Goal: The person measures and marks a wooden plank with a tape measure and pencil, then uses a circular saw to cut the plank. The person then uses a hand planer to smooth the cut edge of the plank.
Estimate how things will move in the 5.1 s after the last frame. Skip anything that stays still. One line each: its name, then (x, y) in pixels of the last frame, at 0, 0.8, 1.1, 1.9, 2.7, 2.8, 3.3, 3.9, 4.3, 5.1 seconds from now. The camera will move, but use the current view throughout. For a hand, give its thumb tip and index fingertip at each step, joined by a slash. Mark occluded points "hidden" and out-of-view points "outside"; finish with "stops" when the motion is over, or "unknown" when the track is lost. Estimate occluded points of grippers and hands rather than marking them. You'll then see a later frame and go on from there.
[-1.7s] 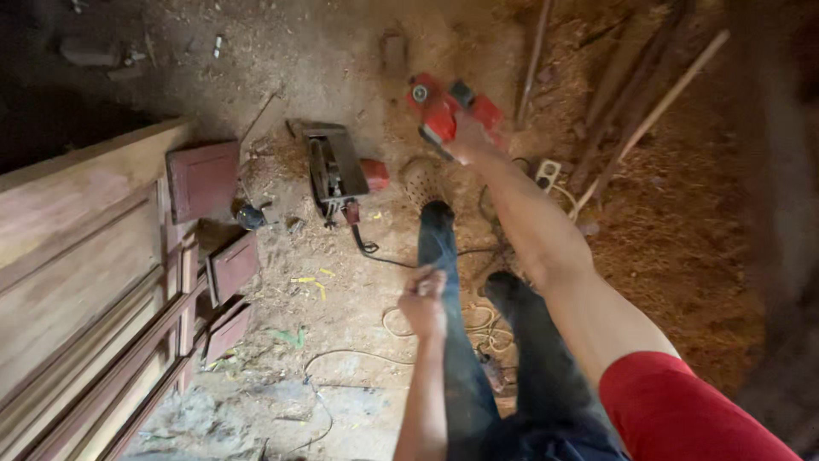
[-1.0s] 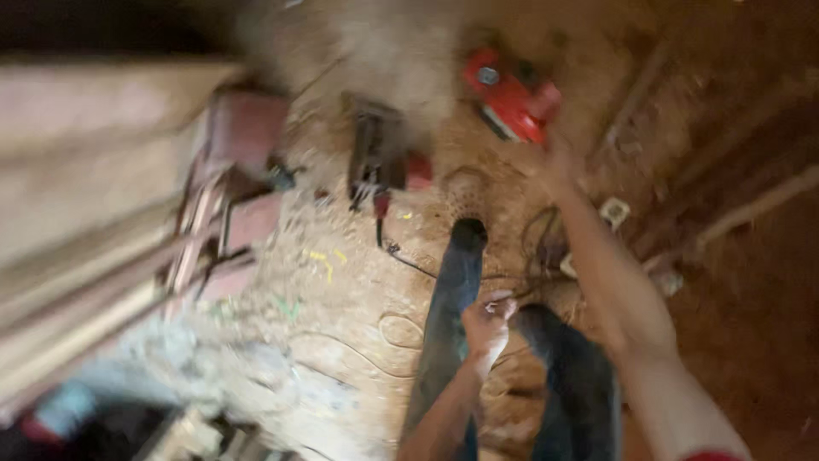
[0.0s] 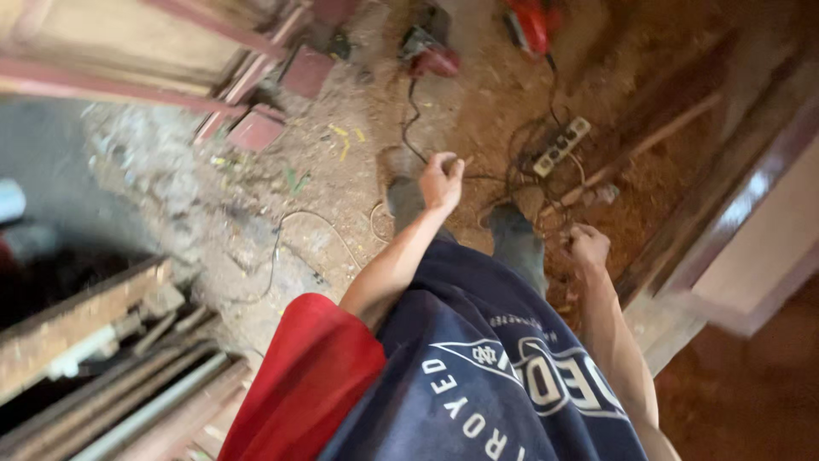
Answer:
black and red circular saw: (429, 46) (429, 46) (429, 46) (489, 70) (443, 36) stops
yellow and black tape measure: (339, 45) (339, 45) (339, 45) (339, 45) (394, 107) (403, 123) (451, 88) (496, 181) (472, 194) (483, 91)
left hand: (459, 160)/(451, 155) (367, 129)/(366, 131) (397, 112)/(392, 111) (369, 67)/(363, 58) (405, 79)/(396, 86) (408, 93)/(404, 107) (458, 75)/(460, 81) (470, 106)/(466, 101) (446, 145)/(447, 137) (491, 70)/(497, 74)
right hand: (574, 222)/(567, 222) (443, 116)/(446, 116) (416, 86)/(418, 75) (452, 98)/(462, 81) (403, 92)/(416, 68) (415, 103)/(426, 84) (458, 98)/(476, 76) (488, 178)/(497, 175) (476, 185)/(476, 183) (522, 103)/(534, 103)

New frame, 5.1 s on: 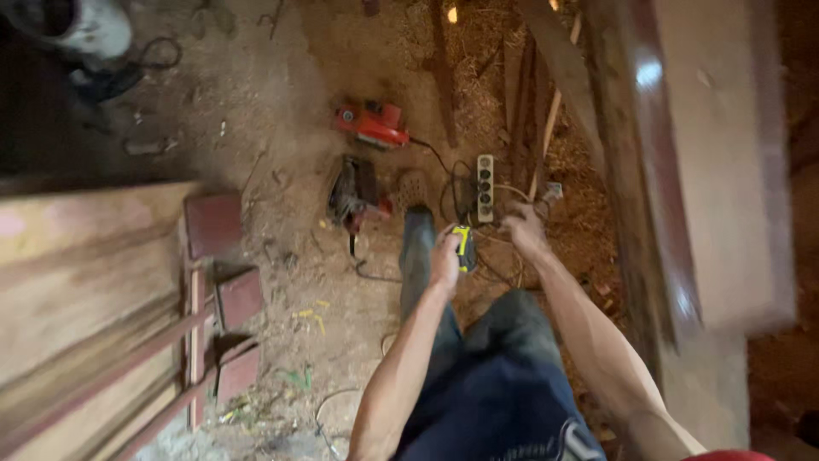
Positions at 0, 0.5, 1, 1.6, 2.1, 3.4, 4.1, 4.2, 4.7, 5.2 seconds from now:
yellow and black tape measure: (463, 247) (445, 138) (454, 138) (653, 329) outside outside outside outside outside outside
black pencil: hidden hidden (487, 112) (606, 262) outside outside outside outside (811, 277) (761, 284)
wooden plank panel with maroon border: (704, 154) (704, 154) (704, 154) (704, 154) (704, 154) (735, 209) outside outside (732, 235) (736, 262)
left hand: (458, 237)/(460, 224) (446, 167)/(447, 162) (445, 150)/(444, 144) (562, 273)/(566, 267) (642, 279)/(616, 281) (652, 296)/(650, 286) (701, 327)/(725, 287) (696, 325)/(701, 284) (601, 246)/(581, 235) (573, 234)/(567, 216)
right hand: (505, 222)/(509, 204) (461, 51)/(473, 38) (482, 126)/(485, 122) (600, 324)/(621, 284) outside outside/(804, 318) (801, 322)/(781, 324) (812, 319)/(791, 319) (791, 295)/(779, 293) (775, 301)/(765, 287)

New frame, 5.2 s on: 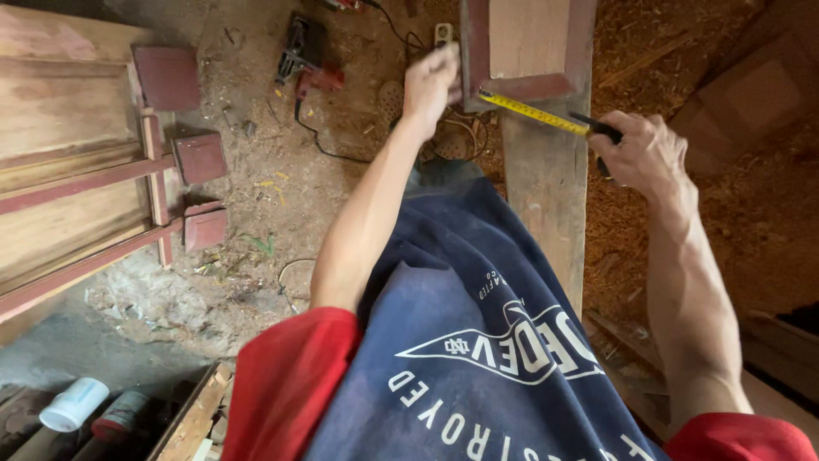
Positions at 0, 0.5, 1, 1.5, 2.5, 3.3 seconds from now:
yellow and black tape measure: (604, 138) (600, 107) (604, 86) (595, 79) stops
black pencil: (592, 124) (592, 99) (593, 77) (581, 74) (612, 108) (616, 111)
left hand: (454, 64)/(458, 50) (466, 114)/(459, 106) (500, 94)/(503, 85) (541, 83)/(533, 77) stops
right hand: (597, 138)/(597, 130) (594, 107)/(597, 95) (594, 87)/(603, 75) (600, 82)/(596, 69) (581, 93)/(586, 87) (583, 95)/(588, 90)

